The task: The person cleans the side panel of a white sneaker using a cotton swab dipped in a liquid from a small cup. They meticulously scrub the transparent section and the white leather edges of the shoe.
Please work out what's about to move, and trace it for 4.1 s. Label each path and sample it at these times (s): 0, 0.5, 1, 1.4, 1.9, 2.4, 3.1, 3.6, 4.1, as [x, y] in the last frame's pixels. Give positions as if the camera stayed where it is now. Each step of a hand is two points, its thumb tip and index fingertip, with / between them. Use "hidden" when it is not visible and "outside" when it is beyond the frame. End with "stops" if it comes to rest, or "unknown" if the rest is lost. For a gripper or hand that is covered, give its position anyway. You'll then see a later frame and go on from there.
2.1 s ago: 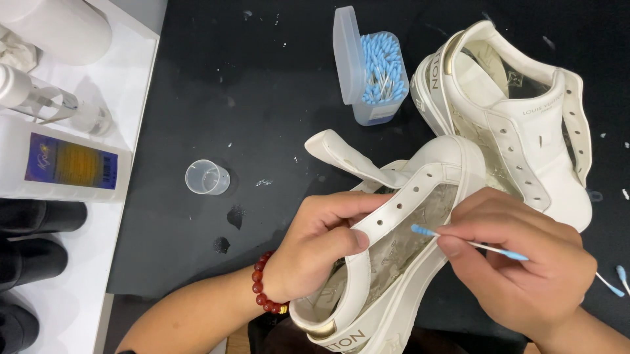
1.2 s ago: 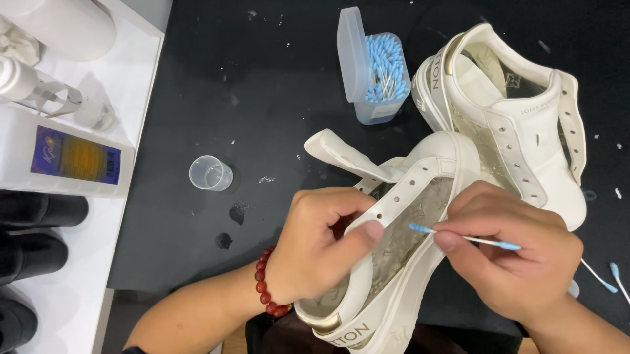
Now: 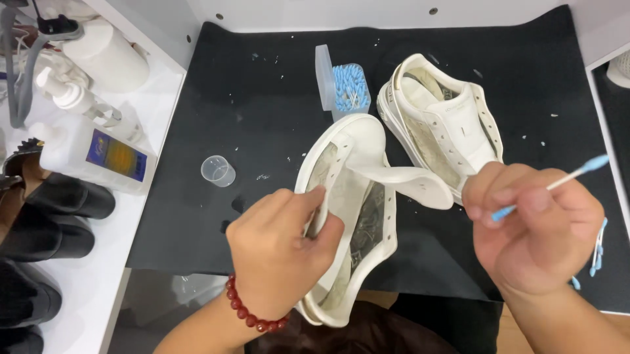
white sneaker with transparent side panels: [349, 216] [357, 208] [360, 212] [361, 211] [361, 207] [362, 205] [358, 206] stops
blue-tipped cotton swab: [550, 187] [445, 243] [435, 256] [418, 237] [417, 227] [425, 227] hidden hidden [406, 221]
left hand: [328, 212]/[321, 193] [356, 271]/[356, 202] [353, 265]/[346, 219] [353, 264]/[344, 220] [353, 260]/[345, 213] [352, 256]/[346, 213] [347, 258]/[343, 213] [345, 255]/[341, 211] [342, 254]/[338, 211]
right hand: [537, 194]/[501, 208] [431, 247]/[428, 235] [416, 251]/[415, 237] [401, 243]/[395, 228] [392, 244]/[390, 223] [413, 244]/[399, 224] [399, 243]/[387, 221] [391, 249]/[383, 235] [382, 230]/[384, 217]

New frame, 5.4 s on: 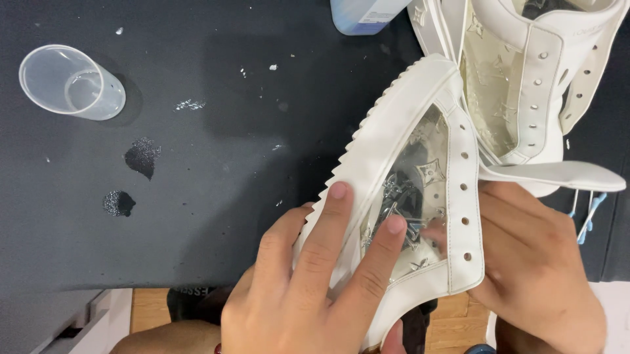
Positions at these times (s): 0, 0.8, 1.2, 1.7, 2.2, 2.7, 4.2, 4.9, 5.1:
white sneaker with transparent side panels: [406, 200] [407, 196] [415, 200] [430, 236] outside outside outside outside outside
left hand: [391, 294]/[391, 219] [386, 302]/[395, 214] [392, 306]/[400, 223] [296, 283]/[369, 186] outside/[458, 323] outside outside outside outside
right hand: [440, 245]/[432, 221] [437, 247]/[432, 224] [445, 256]/[433, 228] outside outside outside unknown

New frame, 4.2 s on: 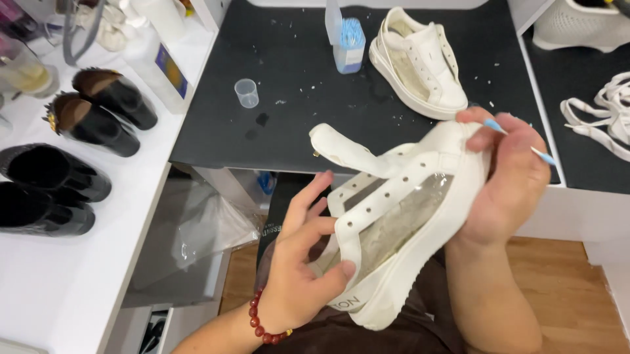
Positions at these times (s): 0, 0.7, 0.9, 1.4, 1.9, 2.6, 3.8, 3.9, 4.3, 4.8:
white sneaker with transparent side panels: [399, 221] [363, 265] [361, 283] [369, 280] [365, 275] stops
blue-tipped cotton swab: [520, 142] [434, 129] [427, 179] [411, 287] [398, 288] [394, 293] [364, 291] [369, 287] [389, 291] [387, 297]
left hand: [349, 267]/[350, 231] [336, 295]/[366, 217] [333, 311]/[364, 248] [347, 317]/[369, 262] [352, 323]/[372, 270] [348, 324]/[363, 278] [347, 324]/[364, 279] [345, 318]/[360, 281] [343, 313]/[363, 284] [343, 321]/[362, 287]
right hand: [529, 141]/[495, 129] [433, 121]/[405, 118] [428, 173]/[405, 172] [392, 280]/[398, 268] [379, 288]/[383, 272] [372, 296]/[379, 277] [366, 286]/[371, 276] [371, 285]/[377, 278] [372, 282]/[379, 277] [368, 284]/[375, 281]

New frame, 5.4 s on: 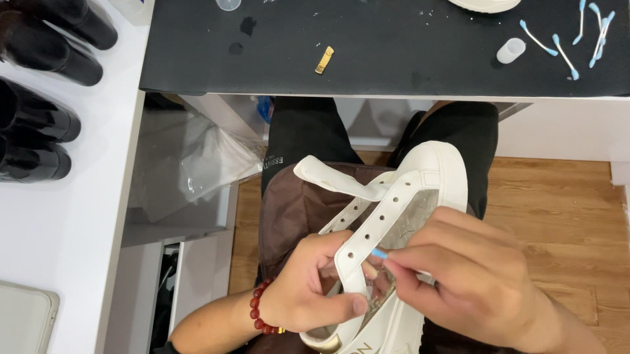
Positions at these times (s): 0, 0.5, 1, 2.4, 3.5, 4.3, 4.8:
blue-tipped cotton swab: [404, 265] [408, 281] [407, 282] [378, 280] [386, 269] [384, 269] [388, 263]
right hand: [389, 262]/[396, 258] [388, 267]/[397, 267] [388, 266]/[395, 262] [380, 266]/[401, 275] [395, 264]/[397, 256] [403, 272]/[396, 260] [402, 278]/[393, 262]

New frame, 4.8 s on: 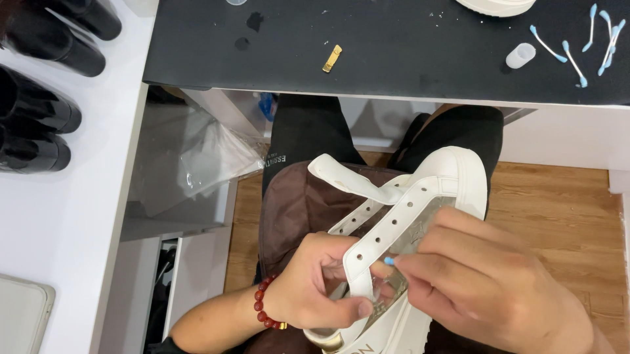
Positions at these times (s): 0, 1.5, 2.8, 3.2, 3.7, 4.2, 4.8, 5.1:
white sneaker with transparent side panels: [399, 248] [400, 247] [410, 253] [411, 254] [415, 263] [416, 269] [398, 262] [393, 263]
blue-tipped cotton swab: [395, 264] [379, 273] [530, 183] [527, 181] [560, 204] [558, 206] [495, 169] [490, 164]
left hand: [366, 307]/[389, 276] [368, 310]/[390, 279] [359, 302]/[381, 243] [357, 303]/[381, 245] [351, 320]/[383, 256] [362, 303]/[384, 286] [406, 268]/[423, 238] [400, 268]/[417, 234]
right hand: [408, 280]/[401, 263] [405, 297]/[389, 265] [545, 194]/[525, 199] [541, 191]/[522, 197] [571, 224]/[550, 224] [575, 220]/[553, 220] [508, 180]/[491, 184] [504, 173]/[484, 180]

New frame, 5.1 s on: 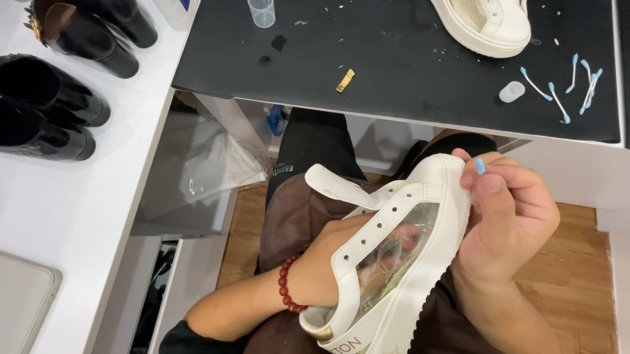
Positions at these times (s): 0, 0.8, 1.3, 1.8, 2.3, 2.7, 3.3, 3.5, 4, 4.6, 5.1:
white sneaker with transparent side panels: [391, 256] [412, 259] [416, 257] [399, 256] [396, 254] [396, 252] [391, 256] [391, 255] [385, 258] [382, 250] [384, 240]
blue-tipped cotton swab: [480, 169] [533, 202] [541, 200] [497, 178] [488, 172] [485, 173] [479, 174] [479, 176] [468, 185] [402, 268] [382, 275]
left hand: [397, 262]/[413, 229] [387, 281]/[414, 253] [353, 304]/[399, 265] [384, 253]/[385, 249] [343, 221]/[337, 233] [353, 242]/[347, 226] [366, 238]/[391, 218] [384, 256]/[401, 222] [312, 198]/[329, 168] [326, 242]/[370, 191] [319, 264]/[365, 198]
right hand: [492, 177]/[475, 184] [539, 218]/[523, 219] [545, 216]/[525, 221] [507, 187]/[493, 191] [499, 180]/[483, 183] [495, 180]/[480, 186] [488, 179]/[472, 187] [488, 183]/[475, 188] [466, 180]/[456, 187] [405, 267]/[425, 255] [387, 282]/[393, 271]

